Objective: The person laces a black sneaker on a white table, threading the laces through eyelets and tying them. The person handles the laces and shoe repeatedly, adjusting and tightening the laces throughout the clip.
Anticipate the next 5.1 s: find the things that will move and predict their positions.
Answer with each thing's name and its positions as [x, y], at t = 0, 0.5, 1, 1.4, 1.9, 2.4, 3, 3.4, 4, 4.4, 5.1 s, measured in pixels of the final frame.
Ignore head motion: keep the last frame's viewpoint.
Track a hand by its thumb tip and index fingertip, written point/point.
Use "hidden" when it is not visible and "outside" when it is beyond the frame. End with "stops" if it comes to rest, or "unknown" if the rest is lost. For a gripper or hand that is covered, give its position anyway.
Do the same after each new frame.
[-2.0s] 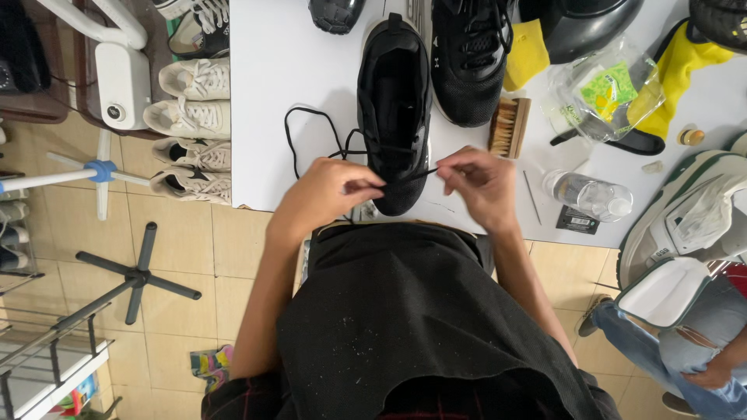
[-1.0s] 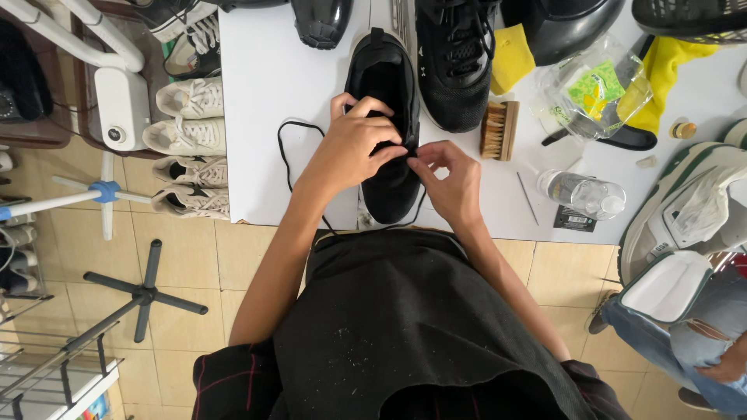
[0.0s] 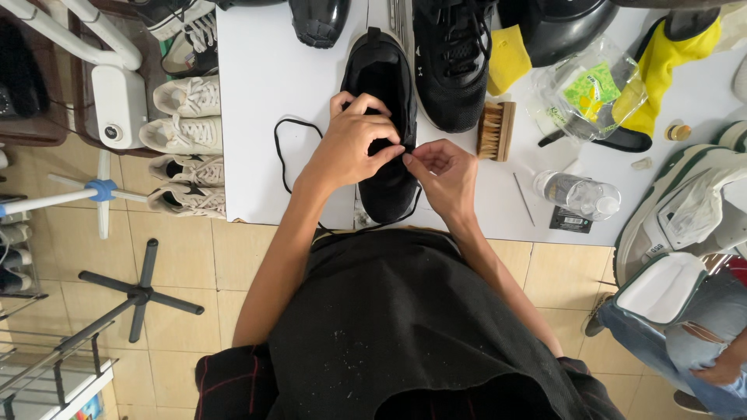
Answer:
black sneaker: [382, 126] [380, 130] [378, 133] [377, 141] [368, 144] stops
black shoelace: [391, 170] [390, 173] [390, 170] [394, 174] [374, 169] [375, 167] [378, 173] [375, 170] [381, 167] [382, 160] [377, 152]
left hand: [402, 149]/[396, 148] [401, 149]/[397, 150] [391, 157]/[396, 150] [397, 160]/[400, 152] [385, 222]/[378, 218] [382, 230]/[376, 233] [320, 184]/[336, 172] [366, 169]/[367, 166] [366, 169]/[364, 162] [369, 171]/[364, 162] [330, 140]/[337, 145]
right hand: [403, 157]/[416, 152] [406, 149]/[419, 142] [396, 149]/[407, 144] [402, 152]/[415, 147] [389, 154]/[410, 145] [406, 147]/[409, 146] [738, 246]/[692, 198] [402, 150]/[418, 135] [417, 133]/[428, 141] [465, 116]/[458, 123] [432, 131]/[422, 136]

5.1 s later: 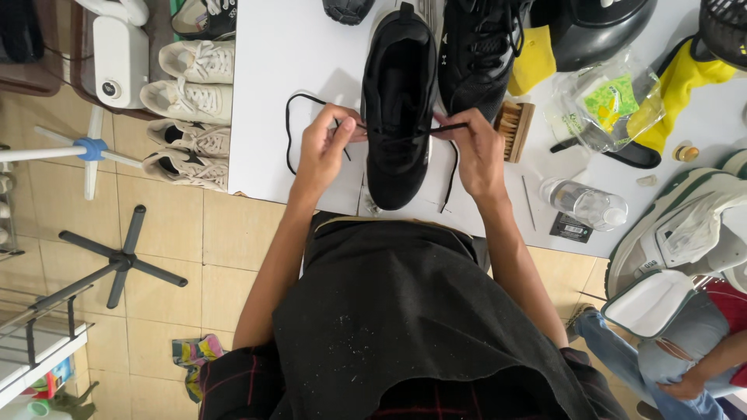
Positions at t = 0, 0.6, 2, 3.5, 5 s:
black shoelace: [398, 136] [407, 154] hidden hidden [389, 156]
left hand: [353, 118]/[358, 125] [382, 173]/[382, 180] unknown
right hand: [457, 122]/[446, 125] [439, 162]/[437, 159] unknown

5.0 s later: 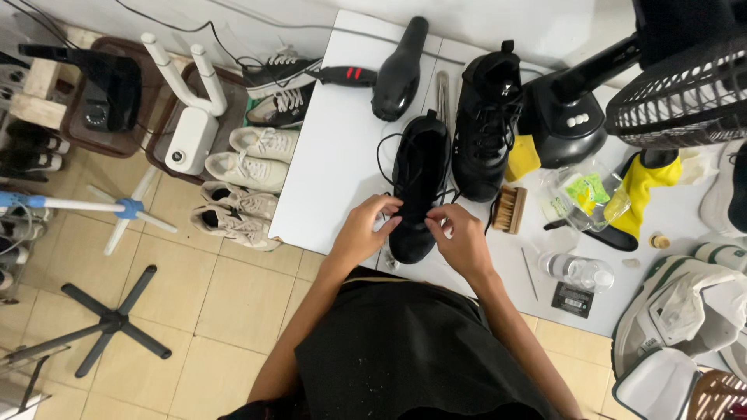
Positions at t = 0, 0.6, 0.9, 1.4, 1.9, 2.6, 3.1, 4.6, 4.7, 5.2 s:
black sneaker: [418, 187] [418, 182] [421, 180] [419, 180] [419, 177] stops
black shoelace: [412, 213] [412, 214] [416, 213] [413, 208] [411, 205] [419, 202] [419, 194] [414, 202] [415, 202] [424, 205]
left hand: [399, 220]/[403, 204] [411, 224]/[406, 209] [410, 221]/[411, 215] [404, 213]/[403, 212] [411, 233]/[404, 195] [432, 228]/[394, 173] [405, 184]/[397, 183] [417, 223]/[402, 197] [416, 222]/[402, 198] [423, 218]/[421, 216]
right hand: [427, 221]/[430, 215] [420, 214]/[423, 215] [421, 213]/[425, 214] [423, 216]/[419, 207] [419, 207]/[418, 207] [436, 197]/[439, 202] [439, 195]/[446, 188] [421, 207]/[426, 212] [423, 209]/[429, 212] [439, 211]/[442, 202]

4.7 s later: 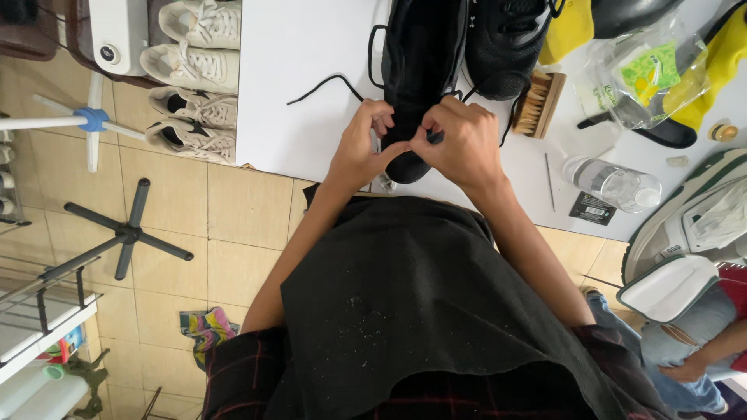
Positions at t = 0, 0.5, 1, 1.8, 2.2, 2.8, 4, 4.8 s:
black sneaker: [419, 77] [420, 79] [421, 80] [416, 79] [420, 76] [438, 81] stops
black shoelace: [409, 117] [421, 122] [416, 128] [412, 115] [421, 109] [421, 100] hidden hidden
left hand: [412, 143]/[391, 113] [420, 140]/[417, 138] [406, 135]/[403, 136] [410, 147]/[401, 113] [443, 138]/[383, 55] [397, 100]/[383, 93] unknown
right hand: [420, 125]/[428, 129] [441, 129]/[445, 116] [416, 148]/[436, 123] [429, 114]/[428, 114] [442, 106]/[442, 108] [452, 101]/[462, 86] unknown

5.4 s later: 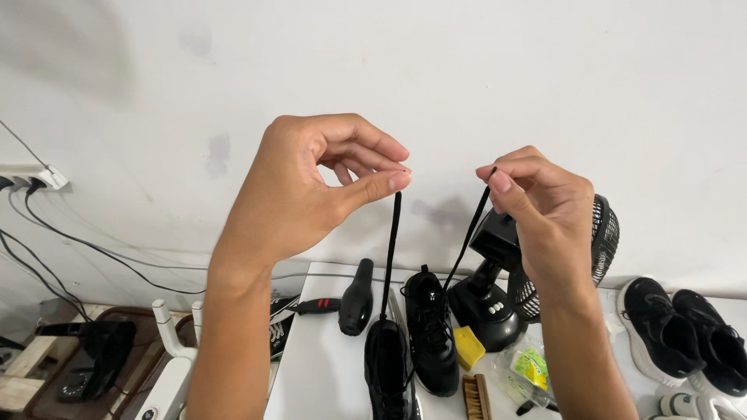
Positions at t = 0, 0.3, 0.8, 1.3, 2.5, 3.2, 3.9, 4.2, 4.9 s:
black shoelace: [391, 251] [389, 252] [393, 250] [415, 336] [386, 413] [388, 403] [387, 400] [373, 400] [392, 404]
left hand: [411, 175]/[403, 164] [406, 177]/[398, 165] [411, 172]/[403, 163] [373, 341]/[371, 323] [383, 376]/[375, 361] [391, 361]/[392, 352] [394, 357]/[393, 351] [395, 353]/[393, 348] outside/[365, 409]
right hand: [493, 176]/[486, 178] [494, 179]/[490, 180] [496, 177]/[493, 180] [485, 228]/[476, 227] [393, 415]/[394, 412] [403, 385]/[400, 386] [385, 393]/[387, 386] [374, 384]/[380, 385] [421, 402]/[423, 385]

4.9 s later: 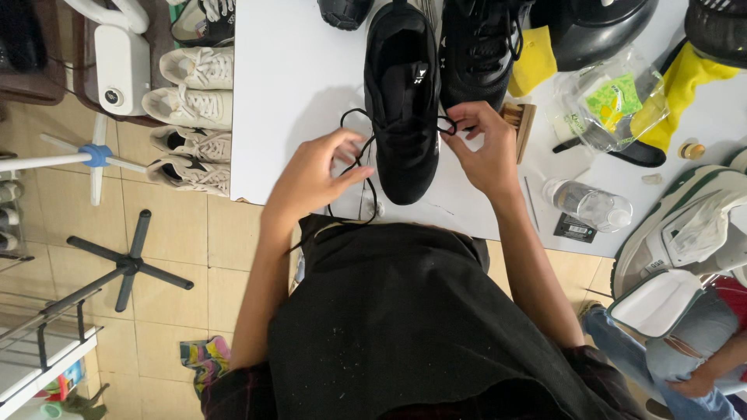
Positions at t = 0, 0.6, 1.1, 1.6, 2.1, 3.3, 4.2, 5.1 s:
black shoelace: [404, 136] [401, 128] [401, 133] [399, 133] [400, 133] [404, 138] [407, 164] [393, 165]
left hand: [371, 170]/[366, 141] [339, 147]/[327, 152] [374, 118]/[365, 126] [355, 130]/[349, 147] [357, 129]/[355, 141] [372, 138]/[374, 129] [387, 159]/[391, 150] [365, 175]/[365, 185]
right hand: [443, 133]/[452, 112] [426, 116]/[433, 112] [425, 114]/[436, 128] [468, 75]/[457, 94] [426, 119]/[429, 120] [420, 132]/[425, 124] [387, 122]/[386, 168] [438, 161]/[441, 150]

